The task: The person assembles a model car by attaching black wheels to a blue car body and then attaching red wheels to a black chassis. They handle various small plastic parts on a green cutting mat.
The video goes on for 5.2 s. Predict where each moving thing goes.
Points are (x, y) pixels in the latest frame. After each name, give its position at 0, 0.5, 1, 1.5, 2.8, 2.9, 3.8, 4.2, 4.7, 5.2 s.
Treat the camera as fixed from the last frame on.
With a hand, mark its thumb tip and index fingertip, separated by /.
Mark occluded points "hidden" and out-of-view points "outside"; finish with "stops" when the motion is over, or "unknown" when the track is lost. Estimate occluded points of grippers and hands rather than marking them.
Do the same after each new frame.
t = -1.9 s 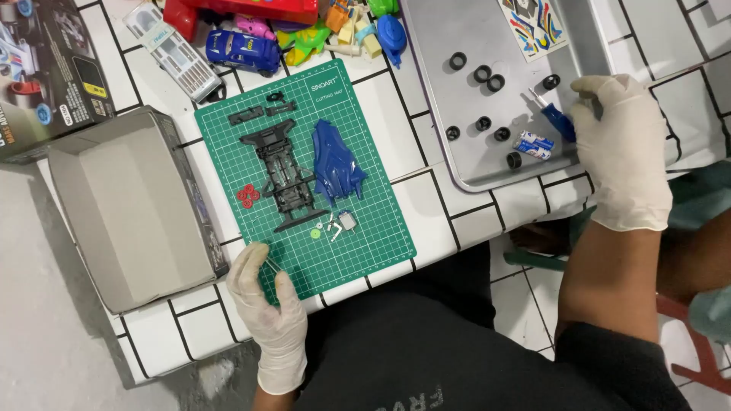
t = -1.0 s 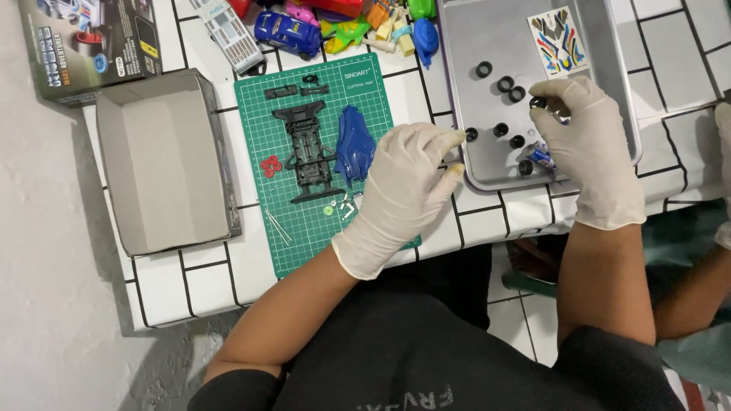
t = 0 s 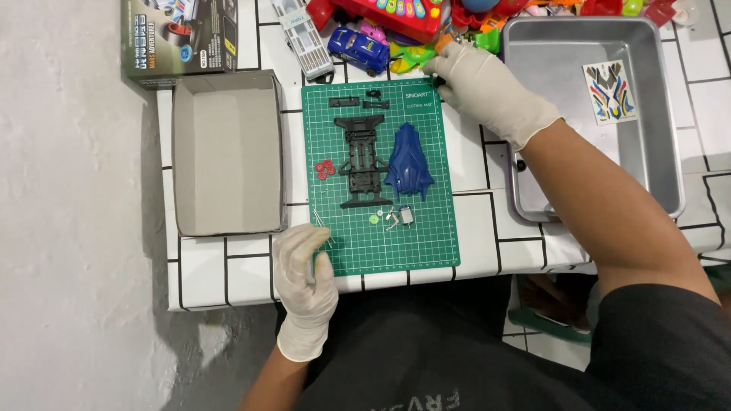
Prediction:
black wheel rim: (521, 166) (521, 166) (521, 166) (490, 110) (437, 99) stops
black wheel rim: hidden hidden hidden hidden (551, 163) (551, 162) (426, 100) stops
black wheel rim: (565, 178) (565, 178) (565, 178) (565, 178) (565, 178) (565, 178) (565, 178) (565, 178) (564, 170) (433, 84)
left hand: (320, 250)/(324, 237) (306, 253)/(311, 237) stops
right hand: (446, 86)/(426, 67) (435, 92)/(426, 80) (543, 162)/(536, 146) (488, 117)/(487, 104) (554, 167)/(549, 157) (558, 166)/(548, 163) (429, 105)/(424, 92) (541, 92)/(525, 88) (576, 178)/(568, 173) (445, 83)/(435, 74)

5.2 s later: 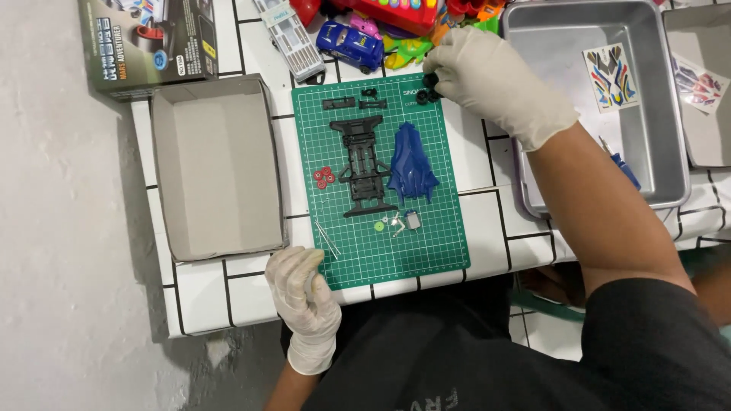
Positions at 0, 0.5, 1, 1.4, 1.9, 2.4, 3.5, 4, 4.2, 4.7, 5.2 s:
black rubber tire: (561, 112) (561, 112) (561, 112) (561, 112) (561, 112) (561, 112) (418, 80) (408, 85) stops
black rubber tire: (571, 122) (571, 122) (571, 122) (571, 122) (571, 122) (571, 122) (433, 77) (424, 69) (423, 66) (409, 99) (410, 104)
right hand: (442, 79)/(431, 69) (427, 83)/(418, 71) (438, 93)/(425, 67) (442, 95)/(427, 73) (443, 96)/(427, 75) (579, 115)/(577, 94) (429, 86)/(416, 64) (424, 76)/(406, 55) (429, 72)/(407, 46) (414, 107)/(393, 86) (574, 66)/(546, 59)

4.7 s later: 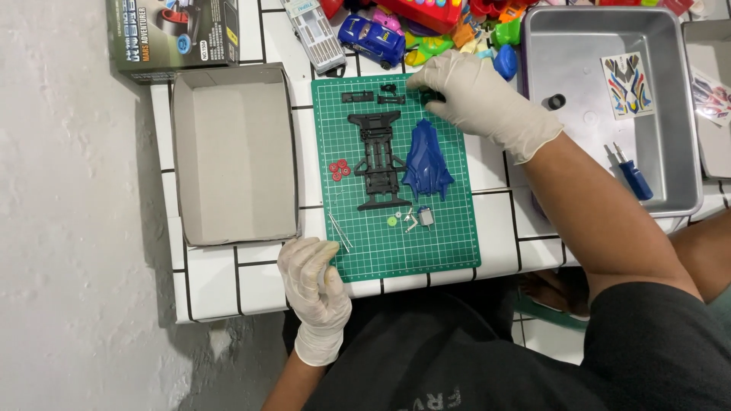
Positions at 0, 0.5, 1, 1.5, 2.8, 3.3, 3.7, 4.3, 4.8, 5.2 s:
black rubber tire: (555, 102) (555, 102) (598, 140) hidden hidden hidden hidden (412, 83) stops
black rubber tire: (590, 200) (590, 200) (590, 200) (586, 181) (418, 91) (414, 98) stops
right hand: (432, 106)/(412, 84) (596, 71)/(567, 64) (599, 149)/(594, 136) (586, 187)/(581, 179) (422, 98)/(409, 80) (414, 107)/(409, 88) (417, 107)/(410, 87) (430, 107)/(427, 84) (422, 113)/(407, 74) (422, 106)/(409, 83)

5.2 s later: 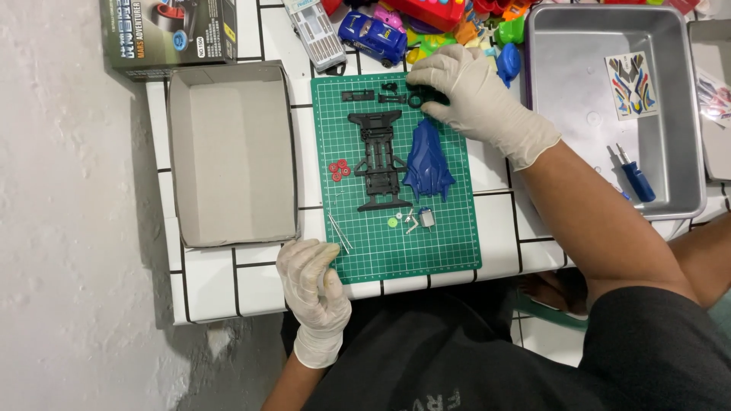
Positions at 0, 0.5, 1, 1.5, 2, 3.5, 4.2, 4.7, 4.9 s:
left hand: (329, 271)/(334, 252) (329, 272)/(334, 253) (332, 266)/(339, 250) (352, 267)/(358, 250) (357, 253)/(360, 244) (362, 252)/(364, 234) (377, 247)/(362, 217) (381, 251)/(369, 223) (378, 258)/(368, 231)
right hand: (424, 105)/(411, 81) (428, 103)/(412, 77) (465, 153)/(461, 111) (476, 205)/(467, 199) (478, 204)/(480, 228) (482, 206)/(471, 205) (487, 207)/(475, 208) (484, 211)/(476, 204) (477, 214)/(470, 202)

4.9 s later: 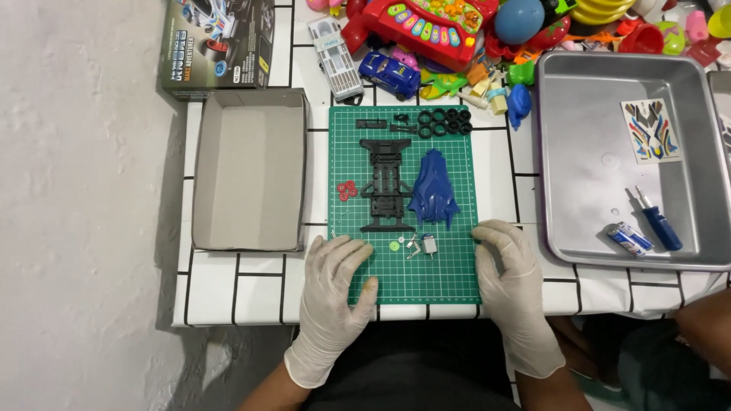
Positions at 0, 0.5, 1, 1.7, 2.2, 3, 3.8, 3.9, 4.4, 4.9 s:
black wheel rim: (465, 128) (465, 128) (465, 128) (466, 123) (470, 122) (417, 159) (421, 155) (420, 155) (426, 157) (426, 160)
black rubber tire: (425, 131) (425, 131) (425, 131) (414, 136) (404, 141) (408, 147) (415, 151) (415, 152) (423, 155) (423, 159)
left hand: (373, 277)/(366, 249) (363, 274)/(368, 256) (416, 137)/(414, 124) (427, 125)/(425, 122) (410, 148)/(403, 134) (408, 148)/(407, 135) (415, 153)/(417, 137) (415, 151)/(416, 135) (424, 165)/(422, 137) (423, 165)/(424, 137)
right hand: (482, 246)/(474, 232) (481, 189)/(476, 180) (478, 135)/(478, 125) (465, 138)/(469, 128) (469, 131)/(478, 115) (412, 165)/(422, 147) (411, 164)/(427, 149) (416, 161)/(427, 149) (426, 165)/(437, 136) (421, 168)/(430, 142)

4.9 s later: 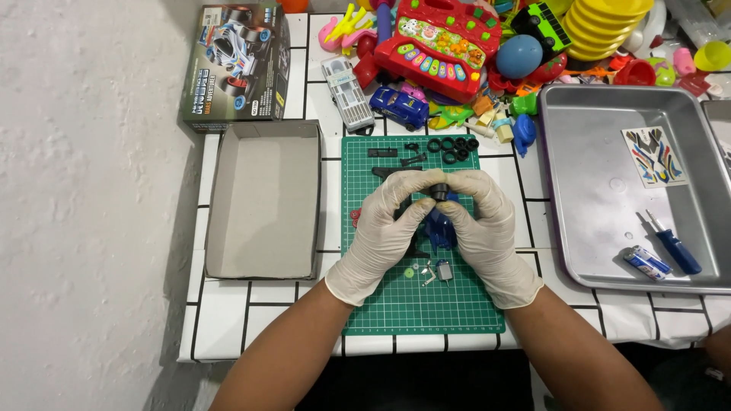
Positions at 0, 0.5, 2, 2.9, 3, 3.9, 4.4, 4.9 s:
black wheel rim: (441, 192) (442, 194) (441, 195) (438, 192) (433, 192) (467, 169) (463, 175) (463, 175)
black rubber tire: (437, 191) (439, 192) (439, 195) (436, 192) (433, 192) (467, 169) (463, 175) (463, 175)
left hand: (438, 196)/(439, 170) (437, 199)/(442, 172) (438, 197)/(441, 177) (436, 195)/(439, 176) (432, 191)/(431, 167) (418, 191)/(420, 179) (425, 186)/(429, 181) (448, 151)/(449, 162)
right hand: (435, 200)/(443, 174) (438, 205)/(449, 182) (439, 202)/(447, 185) (434, 200)/(442, 181) (434, 200)/(447, 165) (468, 178)/(469, 168) (492, 178)/(476, 167) (488, 162)/(466, 156)

